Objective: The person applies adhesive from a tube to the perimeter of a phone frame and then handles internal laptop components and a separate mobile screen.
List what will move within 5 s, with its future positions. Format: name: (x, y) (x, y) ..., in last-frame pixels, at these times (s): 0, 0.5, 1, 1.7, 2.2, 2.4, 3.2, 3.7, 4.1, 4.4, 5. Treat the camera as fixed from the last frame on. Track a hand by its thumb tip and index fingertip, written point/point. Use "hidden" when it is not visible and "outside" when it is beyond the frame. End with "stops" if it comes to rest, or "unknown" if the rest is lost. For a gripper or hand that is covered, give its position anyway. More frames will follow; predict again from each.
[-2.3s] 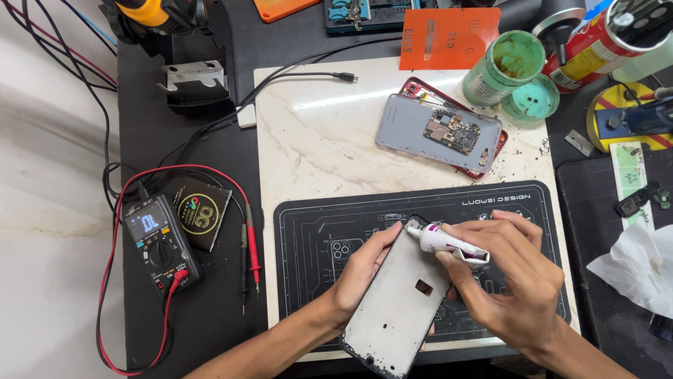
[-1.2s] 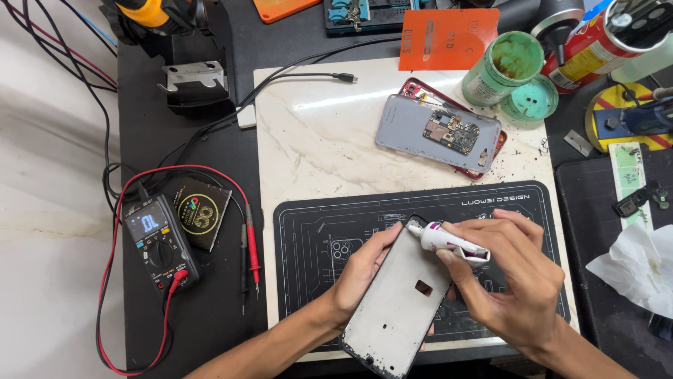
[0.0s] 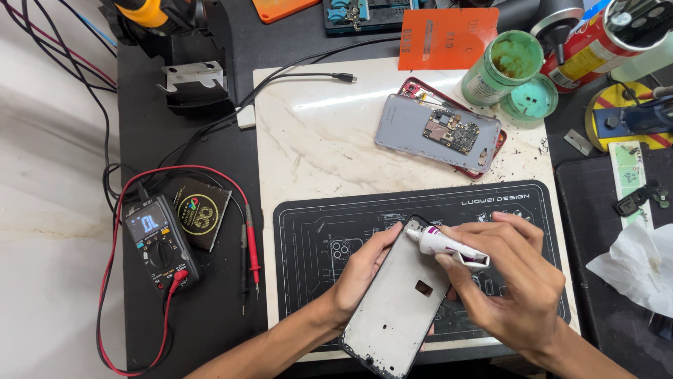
right hand: (442, 256)/(451, 238) (441, 258)/(450, 238) (440, 261)/(449, 238) (440, 261)/(450, 238) (440, 261)/(451, 238) (440, 261)/(452, 241) (439, 261)/(449, 241) (437, 265)/(448, 243) stops

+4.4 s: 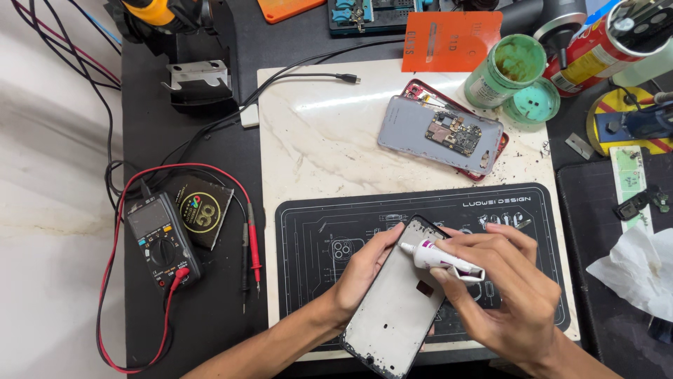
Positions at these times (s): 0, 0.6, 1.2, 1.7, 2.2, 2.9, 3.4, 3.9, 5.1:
white and purple glue tube: (444, 259) (443, 261) (443, 261) (441, 263) (440, 265) (440, 269) (441, 271) (440, 269) (435, 274)
left hand: (397, 225)/(445, 264) (396, 226)/(447, 262) (396, 224)/(451, 257) (397, 223)/(452, 262) (397, 223)/(452, 261) (400, 224)/(455, 238) (396, 229)/(450, 244) (399, 224)/(456, 237) (399, 223)/(452, 238)
right hand: (437, 272)/(448, 248) (435, 271)/(445, 249) (435, 273)/(445, 248) (434, 274)/(442, 251) (431, 275)/(442, 253) (434, 279)/(442, 257) (433, 281)/(441, 259) (433, 280)/(442, 258) (430, 285)/(437, 258)

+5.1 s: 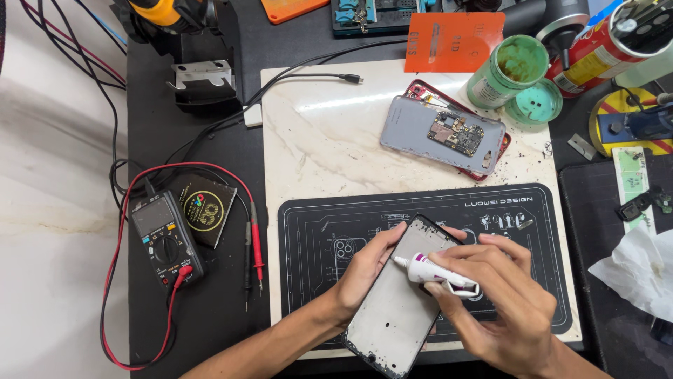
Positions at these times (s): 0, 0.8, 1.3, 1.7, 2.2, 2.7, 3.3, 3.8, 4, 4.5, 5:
phone frame with grey plate and black rim: (403, 298) (403, 298) (402, 298) (402, 299) (403, 298) (405, 299) (404, 299) (406, 303) (412, 307) (435, 294) (490, 274)
white and purple glue tube: (437, 274) (436, 275) (434, 279) (434, 279) (434, 280) (437, 278) (433, 286) (459, 263) (558, 200) (518, 180) (496, 200)
left hand: (401, 222)/(454, 237) (400, 223)/(457, 234) (401, 223)/(458, 237) (401, 223)/(458, 236) (404, 220)/(459, 239) (402, 224)/(460, 236) (404, 224)/(461, 237) (404, 225)/(458, 262) (405, 224)/(468, 241) (404, 219)/(424, 252) (463, 254)/(441, 203)
right hand: (432, 285)/(439, 258) (432, 287)/(437, 259) (430, 289)/(435, 259) (429, 289)/(434, 261) (429, 291)/(435, 259) (433, 289)/(436, 261) (428, 296)/(432, 270) (452, 273)/(461, 252) (547, 211)/(549, 195) (524, 199)/(514, 170) (503, 216)/(484, 194)

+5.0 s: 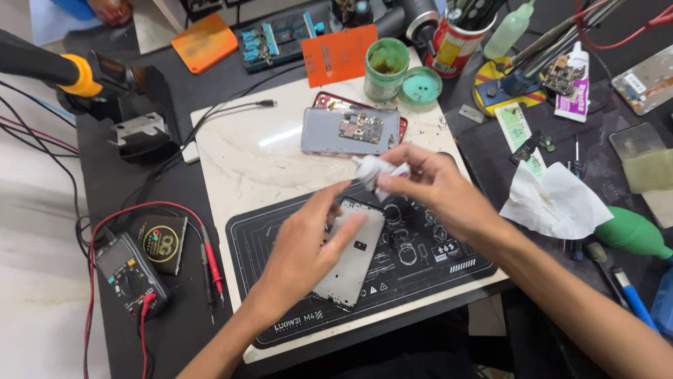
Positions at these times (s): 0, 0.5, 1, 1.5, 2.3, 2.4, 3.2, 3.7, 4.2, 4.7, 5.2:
white and purple glue tube: (379, 172) (381, 205) (426, 232) (421, 238) (407, 249) (407, 249) (391, 214) (352, 181) (355, 176) (351, 175) (373, 208)
white tissue: (553, 202) (553, 202) (509, 227) (457, 259) (447, 257) (445, 255) (449, 215) (435, 127) stops
left hand: (361, 220)/(344, 185) (388, 221)/(394, 205) (432, 257)/(442, 223) (425, 259)/(430, 229) (409, 266)/(425, 255) (408, 263)/(425, 259) (394, 229)/(397, 223) (365, 194)/(353, 177) (361, 190)/(372, 169) (356, 189)/(368, 167) (393, 230)/(393, 213)
right hand: (382, 182)/(373, 169) (449, 201)/(457, 167) (519, 229)/(521, 224) (469, 258)/(450, 248) (455, 243)/(452, 232) (452, 241)/(452, 228) (461, 199)/(467, 195) (478, 149)/(460, 123) (378, 234)/(383, 207) (371, 258)/(374, 233) (470, 220)/(461, 210)

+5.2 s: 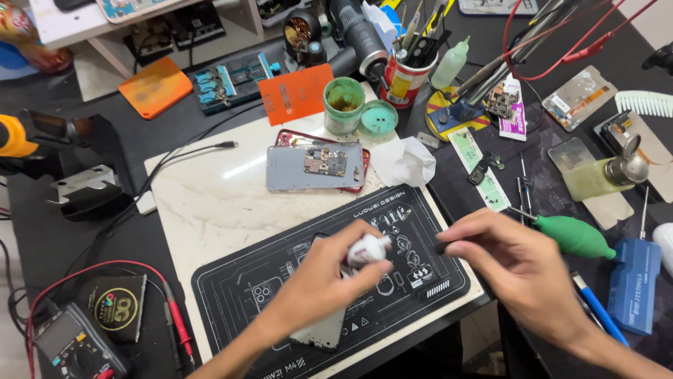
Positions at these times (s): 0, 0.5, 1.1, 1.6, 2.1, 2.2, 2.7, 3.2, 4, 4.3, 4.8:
white and purple glue tube: (366, 251) (396, 305) (398, 306) (399, 305) (400, 306) (400, 306) (399, 288) (423, 234) (414, 217) stops
small black glue cap: (442, 247) (459, 295) (458, 298) (458, 297) (458, 299) (457, 298) (421, 286) (431, 263) (445, 231) stops
yellowish pump bottle with metal lid: (602, 176) (602, 176) (602, 176) (602, 176) (602, 176) (602, 176) (602, 176) (602, 176) (602, 176) (623, 181) (574, 159)
left hand: (388, 269)/(385, 252) (424, 320)/(413, 294) (429, 321)/(416, 294) (430, 323)/(417, 294) (432, 323)/(419, 294) (432, 322)/(420, 293) (411, 308)/(402, 254) (402, 277)/(396, 198) (462, 294)/(453, 278) (497, 321)/(473, 299) (500, 313)/(484, 295)
right hand: (457, 249)/(447, 241) (476, 296)/(477, 284) (474, 301)/(475, 285) (477, 301)/(477, 288) (476, 302)/(479, 290) (474, 303)/(476, 286) (421, 296)/(427, 273) (443, 249)/(434, 222) (546, 280)/(571, 288) (609, 191)/outside (559, 172)/(630, 119)

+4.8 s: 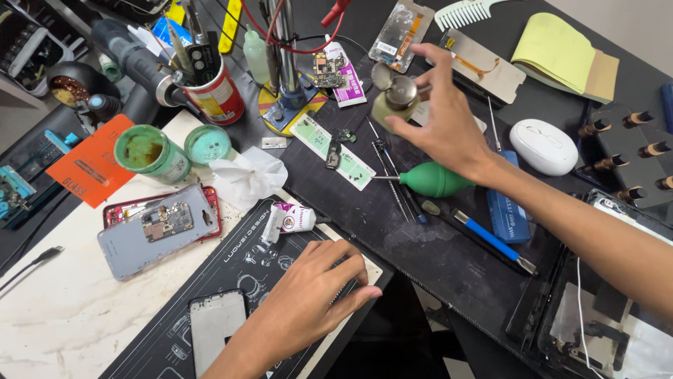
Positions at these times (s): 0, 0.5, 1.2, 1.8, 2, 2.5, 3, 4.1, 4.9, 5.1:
yellowish pump bottle with metal lid: (395, 103) (397, 123) (390, 133) stops
left hand: (376, 296)/(358, 284) (384, 303)/(373, 274) (353, 315)/(378, 253) (358, 310)/(391, 254) (378, 297)/(397, 256) (481, 345)/(477, 311) outside/(529, 342) (494, 373)/(516, 340) (498, 370)/(499, 341) outside/(502, 341)
right hand: (389, 121)/(418, 47) (386, 147)/(418, 74) (403, 148)/(430, 90) (494, 174)/(500, 158) (547, 223)/(549, 214) outside outside outside/(629, 375) outside/(638, 371) outside/(642, 373)

